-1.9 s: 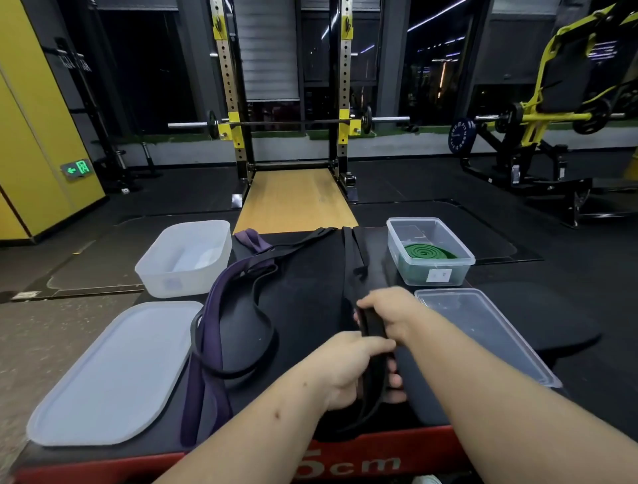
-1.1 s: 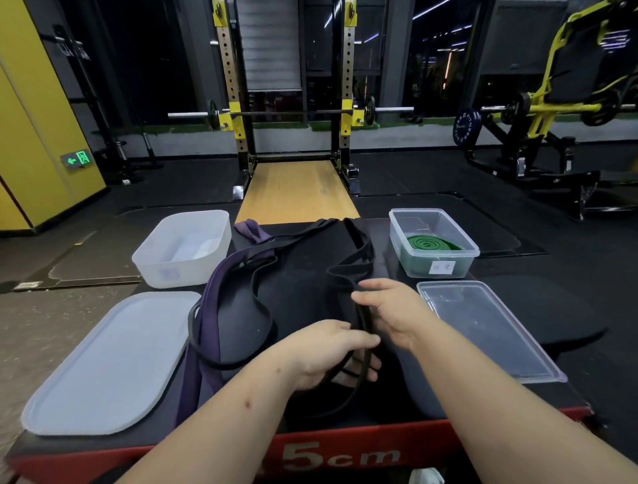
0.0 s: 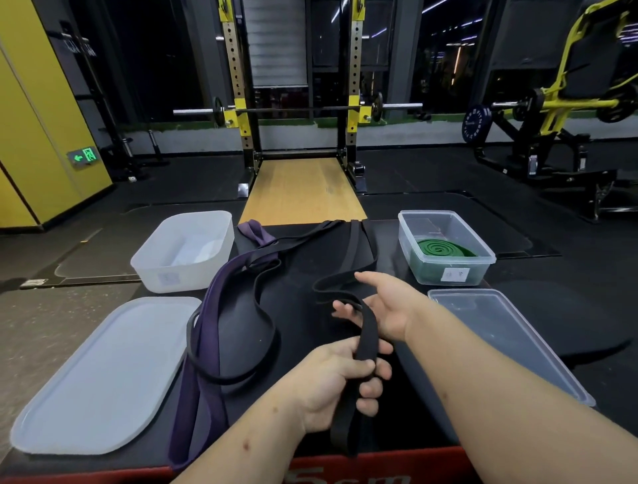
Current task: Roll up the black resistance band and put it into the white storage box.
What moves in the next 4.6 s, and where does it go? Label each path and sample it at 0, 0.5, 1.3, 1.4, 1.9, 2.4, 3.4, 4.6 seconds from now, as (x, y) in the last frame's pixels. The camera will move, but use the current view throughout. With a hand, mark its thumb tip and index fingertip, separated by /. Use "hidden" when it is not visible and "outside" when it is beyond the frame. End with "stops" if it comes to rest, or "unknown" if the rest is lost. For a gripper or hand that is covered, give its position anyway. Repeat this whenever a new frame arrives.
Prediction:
wide black resistance band: (368, 321) (356, 261) (365, 301) (364, 309) (369, 325) (366, 326) (368, 347) (368, 338)
left hand: (376, 368)/(392, 352) (359, 281)/(370, 278) (362, 346)/(381, 364) (364, 362)/(381, 379) (373, 392)/(370, 415) (373, 390)/(357, 384) (375, 446)/(373, 428) (375, 421)/(374, 410)
right hand: (352, 276)/(343, 301) (348, 226)/(346, 203) (357, 313)/(366, 290) (361, 337)/(366, 308) (367, 366)/(374, 336) (364, 374)/(363, 349) (378, 404)/(376, 398) (371, 441)/(371, 414)

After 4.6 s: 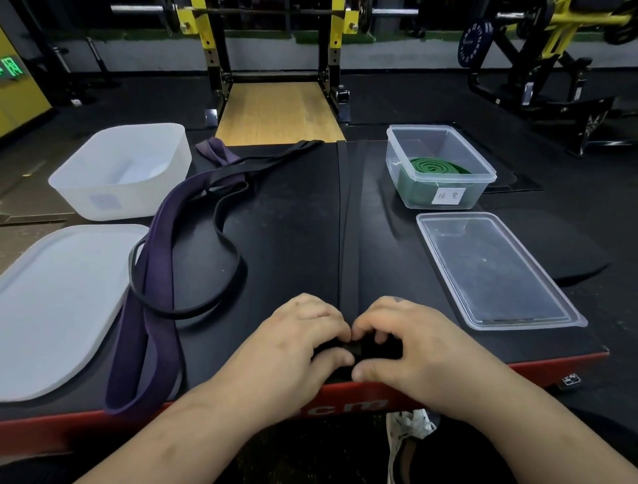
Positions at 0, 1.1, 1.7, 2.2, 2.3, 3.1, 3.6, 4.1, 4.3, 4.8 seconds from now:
wide black resistance band: (349, 264) (350, 252) (351, 248) (350, 248) (351, 249) (352, 255) (354, 261) (353, 256) (354, 255) (361, 279)
left hand: (354, 355)/(353, 343) (348, 327)/(355, 300) (347, 301)/(352, 283) (346, 295)/(351, 270) (350, 295)/(356, 284) (354, 314)/(365, 283) (357, 314)/(359, 284) (353, 296)/(358, 266) (351, 299)/(359, 268) (369, 324)/(368, 292)
right hand: (350, 376)/(350, 348) (349, 326)/(344, 305) (352, 317)/(347, 283) (349, 306)/(346, 275) (353, 312)/(347, 286) (359, 315)/(352, 289) (356, 318)/(347, 287) (355, 306)/(351, 274) (357, 301)/(349, 268) (368, 333)/(359, 300)

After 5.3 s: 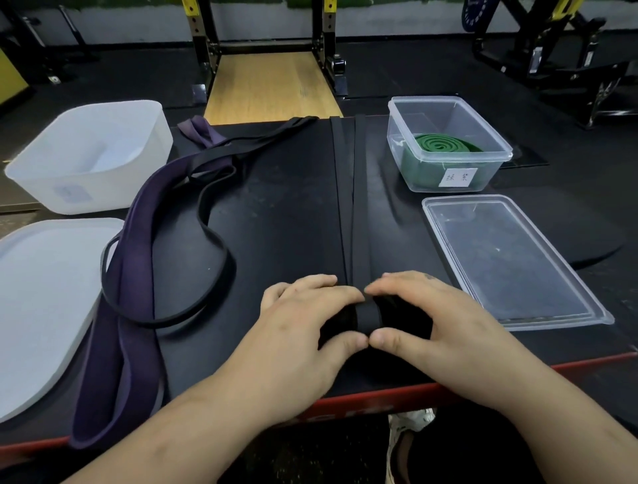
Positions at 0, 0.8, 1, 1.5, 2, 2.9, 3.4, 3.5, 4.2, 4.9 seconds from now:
wide black resistance band: (363, 279) (362, 281) (363, 280) (366, 291) (365, 310) (360, 289) (359, 292) (360, 303) (359, 321) (359, 320)
left hand: (372, 334)/(374, 290) (361, 302)/(360, 261) (362, 307)/(364, 257) (364, 318)/(369, 268) (374, 348)/(368, 290) (364, 314)/(357, 265) (365, 321)/(357, 262) (363, 340)/(356, 280) (374, 364)/(359, 293) (371, 360)/(356, 289)
right hand: (372, 341)/(358, 299) (368, 315)/(358, 268) (370, 307)/(357, 263) (368, 325)/(357, 282) (372, 340)/(352, 298) (367, 315)/(353, 268) (363, 320)/(350, 276) (362, 332)/(349, 294) (347, 242)/(355, 240) (344, 198)/(333, 178)

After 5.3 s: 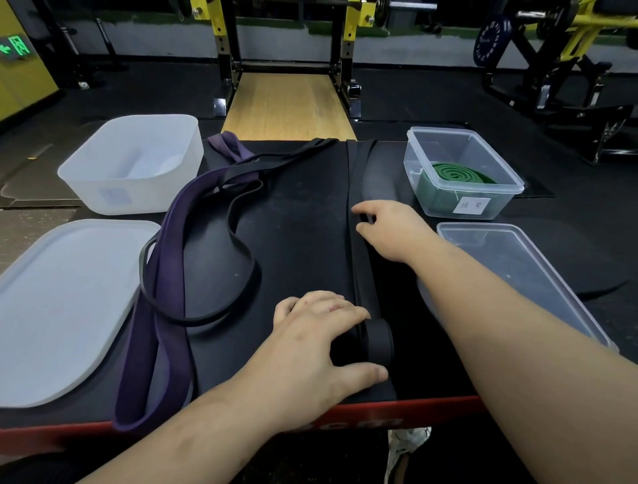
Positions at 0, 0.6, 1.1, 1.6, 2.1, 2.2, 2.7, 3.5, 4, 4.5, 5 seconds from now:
wide black resistance band: (376, 331) (377, 333) (378, 326) (379, 311) (379, 313) (378, 318) (376, 299) (379, 316) (382, 313) (379, 306) (375, 292)
left hand: (392, 365)/(377, 299) (395, 368)/(380, 303) (393, 355)/(379, 297) (385, 345)/(376, 289) (389, 336)/(375, 303) (388, 346)/(375, 304) (379, 329)/(371, 271) (387, 355)/(375, 284) (379, 355)/(382, 284) (383, 337)/(377, 281) (372, 316)/(372, 262)
right hand: (362, 221)/(353, 206) (378, 310)/(363, 276) (379, 370)/(367, 304) (382, 347)/(376, 288) (381, 346)/(368, 300) (381, 347)/(367, 307) (384, 312)/(370, 281) (383, 352)/(367, 297) (387, 339)/(368, 293) (380, 348)/(376, 275) (370, 334)/(370, 266)

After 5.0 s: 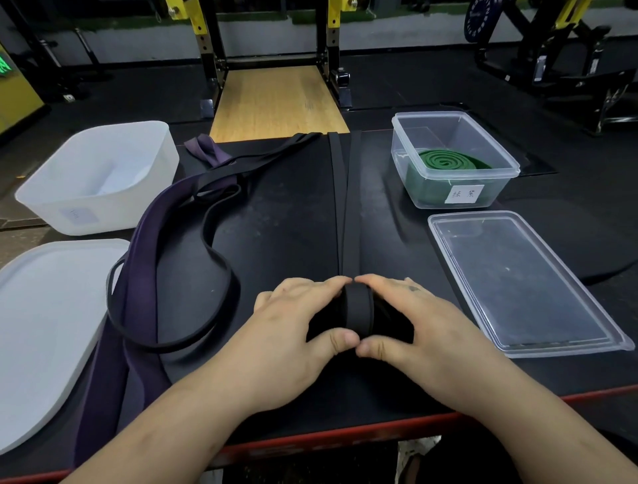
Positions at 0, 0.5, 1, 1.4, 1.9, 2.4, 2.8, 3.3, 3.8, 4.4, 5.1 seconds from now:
wide black resistance band: (358, 303) (363, 325) (359, 317) (366, 324) (364, 311) (362, 305) (367, 336) (364, 334) (361, 331) (360, 338) (357, 314)
left hand: (355, 331)/(353, 269) (368, 372)/(357, 288) (361, 363)/(353, 279) (370, 364)/(364, 296) (366, 349)/(356, 269) (360, 339)/(355, 274) (374, 382)/(358, 300) (370, 386)/(356, 293) (371, 381)/(359, 301) (372, 389)/(364, 309) (370, 364)/(359, 275)
right hand: (354, 351)/(351, 274) (373, 360)/(355, 295) (359, 354)/(355, 287) (368, 354)/(354, 298) (368, 356)/(359, 274) (366, 352)/(356, 270) (371, 377)/(358, 307) (368, 362)/(351, 302) (370, 365)/(356, 301) (365, 380)/(351, 305) (364, 337)/(351, 279)

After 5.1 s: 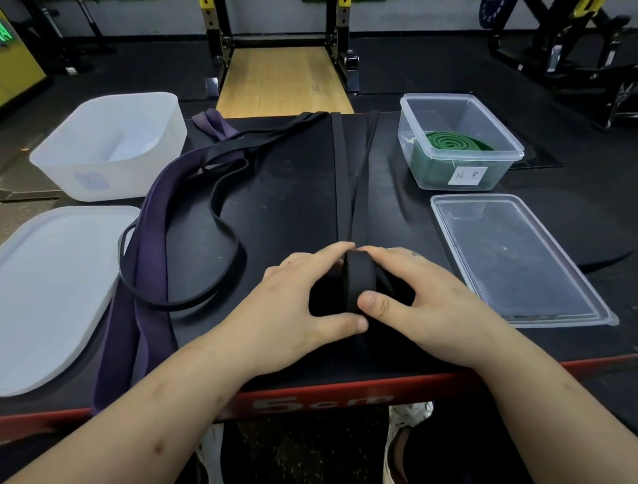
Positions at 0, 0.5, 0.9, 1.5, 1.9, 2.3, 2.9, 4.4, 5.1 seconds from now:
wide black resistance band: (359, 275) (358, 285) (362, 287) (366, 289) (364, 287) (362, 287) (362, 289) (359, 296) (353, 274)
left hand: (369, 321)/(362, 239) (363, 328)/(359, 249) (362, 328)/(358, 250) (363, 326)/(358, 249) (362, 324)/(355, 249) (361, 324)/(353, 247) (363, 327)/(354, 253) (365, 343)/(360, 272) (359, 327)/(359, 239)
right hand: (364, 295)/(354, 246) (356, 208)/(368, 215) (343, 180)/(341, 159) (332, 165)/(334, 159) (333, 146)/(354, 126) (340, 166)/(335, 145) (344, 182)/(338, 164) (366, 298)/(343, 276) (351, 311)/(341, 244)

